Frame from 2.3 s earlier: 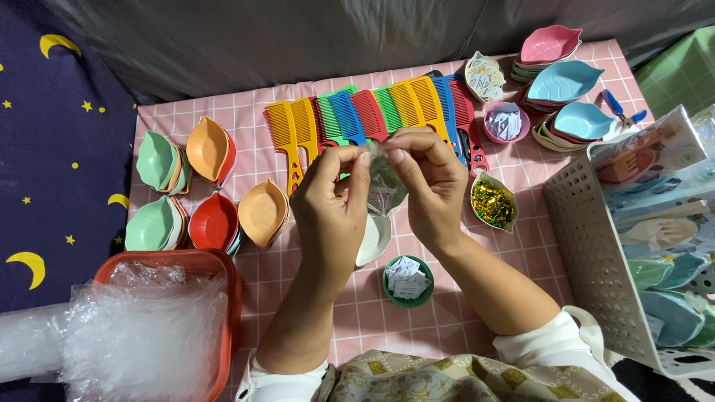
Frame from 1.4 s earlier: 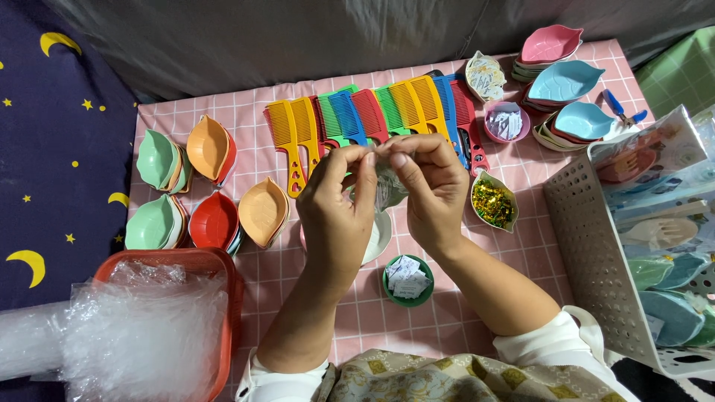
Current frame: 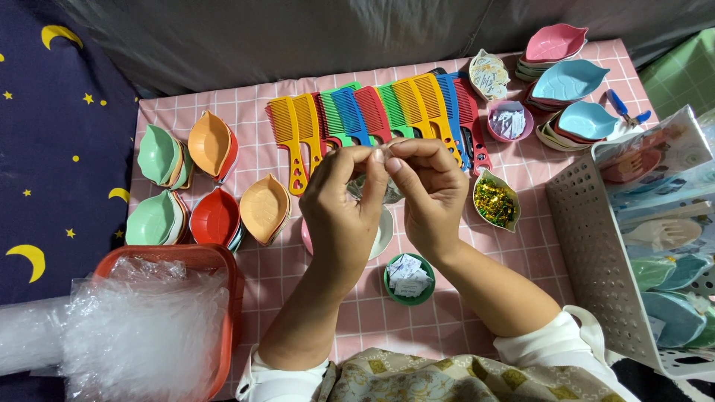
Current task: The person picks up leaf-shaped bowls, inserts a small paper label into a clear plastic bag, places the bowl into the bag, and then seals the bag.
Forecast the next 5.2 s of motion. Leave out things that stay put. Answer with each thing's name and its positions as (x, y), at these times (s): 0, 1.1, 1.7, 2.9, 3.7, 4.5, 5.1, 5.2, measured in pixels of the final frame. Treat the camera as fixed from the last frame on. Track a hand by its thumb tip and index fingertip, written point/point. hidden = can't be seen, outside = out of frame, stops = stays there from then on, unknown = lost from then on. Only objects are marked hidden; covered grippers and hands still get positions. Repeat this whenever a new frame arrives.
green leaf bowl in clear bag: (380, 188) (391, 189) (405, 217) (366, 168) (350, 225) (337, 230) (342, 234) (343, 234)
left hand: (376, 156)/(379, 158) (380, 163)/(393, 149) (416, 194)/(426, 178) (330, 119)/(345, 113) (320, 183)/(332, 184) (309, 184)/(323, 188) (318, 187)/(329, 191) (318, 188)/(331, 192)
right hand: (391, 160)/(393, 149) (389, 162)/(398, 156) (403, 160)/(410, 160) (409, 187)/(410, 184) (337, 297)/(330, 221) (479, 170)/(479, 160) (484, 188)/(485, 184) (484, 186)/(487, 181)

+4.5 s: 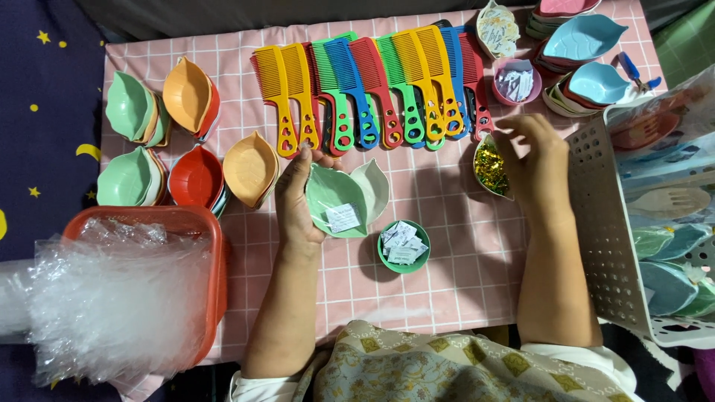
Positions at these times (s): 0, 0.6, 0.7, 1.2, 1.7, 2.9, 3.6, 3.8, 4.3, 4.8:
green leaf bowl in clear bag: (334, 201) (339, 206) (340, 206) (351, 204) (393, 206) (384, 220) (402, 209) (408, 215) (445, 227) (439, 225)
gold twist tie: hidden hidden (488, 143) (488, 140) (392, 189) (396, 176) (410, 177) (426, 183) (449, 192) (444, 182)
left hand: (304, 150)/(319, 154) (313, 153)/(326, 158) (313, 154)/(327, 159) (342, 163)/(351, 166) (394, 159)/(391, 179) (373, 174)/(394, 162) (408, 207)/(422, 198) (417, 218)/(430, 201) (424, 216)/(440, 202) (424, 196)/(419, 171)
right hand: (488, 138)/(490, 127) (489, 159)/(491, 155) (491, 156)/(494, 151) (493, 149)/(491, 141) (410, 190)/(395, 153) (395, 186)/(400, 180) (427, 204)/(427, 206) (459, 212)/(453, 206) (469, 196)/(460, 195) (451, 178)/(454, 174)

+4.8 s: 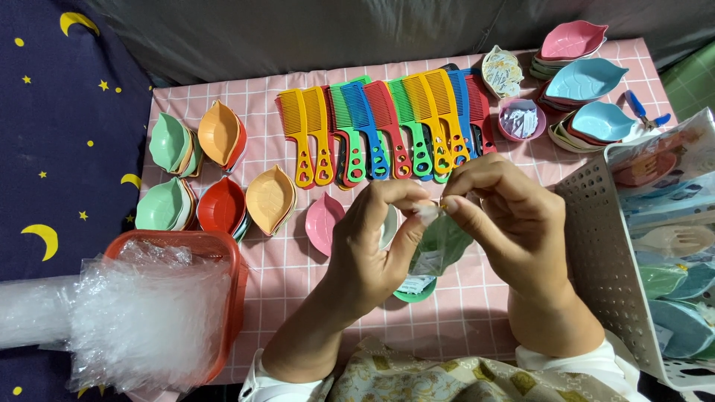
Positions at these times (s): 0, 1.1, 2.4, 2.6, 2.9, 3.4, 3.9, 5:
green leaf bowl in clear bag: (438, 242) (425, 230) (421, 214) (419, 214) (424, 208) (424, 199) (400, 153) (461, 206)
gold twist tie: (442, 205) hidden hidden hidden hidden hidden (373, 109) (448, 180)
left hand: (425, 217)/(420, 196) (399, 189)/(407, 182) (425, 176)/(420, 164) (427, 176)/(425, 172) (430, 180)/(435, 176) (417, 163)/(419, 158) (350, 134)/(339, 107) (318, 200)/(311, 186)
right hand: (449, 202)/(451, 198) (413, 204)/(418, 197) (433, 162)/(429, 164) (433, 165)/(429, 163) (428, 169)/(426, 165) (439, 165)/(432, 122) (383, 167)/(396, 150) (439, 235)/(446, 199)

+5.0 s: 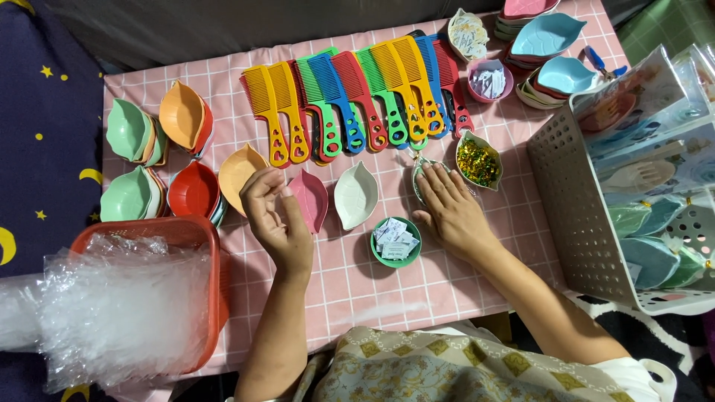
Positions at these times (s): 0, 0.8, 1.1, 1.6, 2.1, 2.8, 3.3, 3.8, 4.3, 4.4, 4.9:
green leaf bowl in clear bag: (431, 182) (433, 182) (429, 185) (433, 188) (432, 195) (438, 211) (536, 240) (648, 274) (649, 269) (647, 268) hidden
gold twist tie: (417, 157) (418, 158) (416, 158) (419, 164) (411, 174) hidden hidden hidden hidden hidden hidden
left hand: (285, 187)/(277, 174) (283, 193)/(276, 179) (282, 192)/(272, 180) (281, 194)/(272, 180) (279, 195)/(270, 182) (272, 194)/(263, 182) (264, 193)/(258, 183) (268, 197)/(264, 185) (262, 204)/(256, 192) stops
right hand: (413, 212)/(417, 177) (415, 208)/(418, 179) (428, 223)/(425, 182) (435, 217)/(427, 194) (421, 223)/(417, 198) (411, 190)/(414, 182) unknown

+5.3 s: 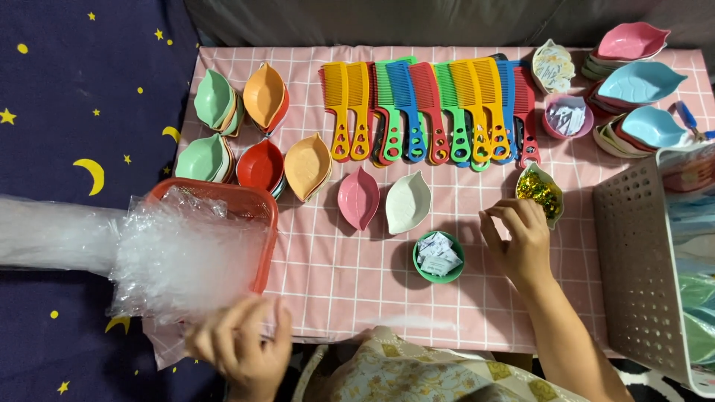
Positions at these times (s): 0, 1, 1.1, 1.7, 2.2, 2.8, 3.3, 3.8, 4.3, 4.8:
white leaf bowl: (408, 202) (408, 202) (402, 200) (448, 126) (419, 144) (403, 188) (418, 167) (416, 181) (405, 188) (390, 169)
clear plastic bag: hidden (333, 301) (362, 263) (395, 211) (396, 222) (399, 216) (394, 214) (391, 216) (392, 213) (387, 190)
left hand: (282, 299)/(269, 299) (257, 323)/(260, 322) (304, 257)/(306, 252) (366, 159)/(375, 165) (380, 170)/(387, 176) (383, 171)/(388, 172) (400, 184)/(406, 175) (395, 178)/(401, 158) (389, 179)/(396, 175) (364, 142)/(382, 140)
right hand: (483, 212)/(489, 213) (417, 179)/(423, 173) (415, 182)/(424, 177) (475, 107)/(465, 93) (438, 118)/(429, 105) (406, 155)/(402, 159) (426, 134)/(420, 126) (436, 143)/(430, 141) (441, 146)/(436, 150) (432, 225)/(431, 224)

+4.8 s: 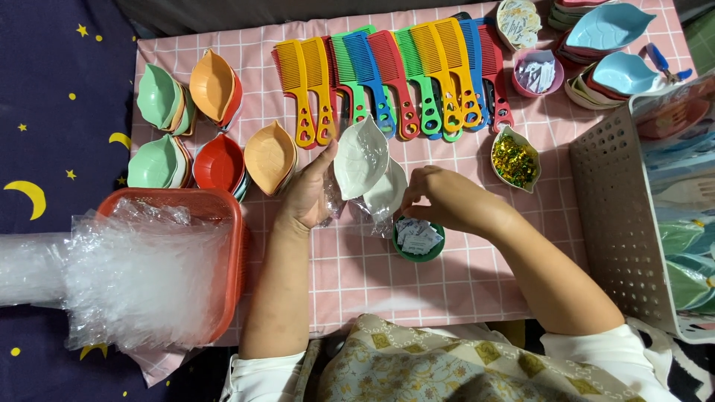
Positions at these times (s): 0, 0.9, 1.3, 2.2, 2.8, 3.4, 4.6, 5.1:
white leaf bowl: (361, 159) (360, 159) (361, 158) (373, 171) (372, 167) (377, 192) (431, 123) (428, 123)
clear plastic bag: (360, 182) (358, 183) (358, 183) (364, 193) (366, 189) (373, 192) (426, 107) (424, 107)
small paper label: hidden hidden (421, 234) (389, 129) (373, 167) (375, 190) (432, 141) (424, 144)
left hand: (328, 135)/(348, 129) (329, 135)/(349, 132) (330, 136)/(351, 134) (351, 144)/(359, 133) (347, 142)/(358, 129) (353, 147)/(370, 139) (376, 84)/(377, 69) (371, 77)/(384, 68)
right hand: (410, 214)/(410, 213) (419, 219)/(419, 220) (423, 223)/(421, 227) (399, 123)/(385, 115) (387, 140)/(385, 135) (383, 127)/(382, 124) (472, 32)/(464, 25) (476, 31)/(466, 31)

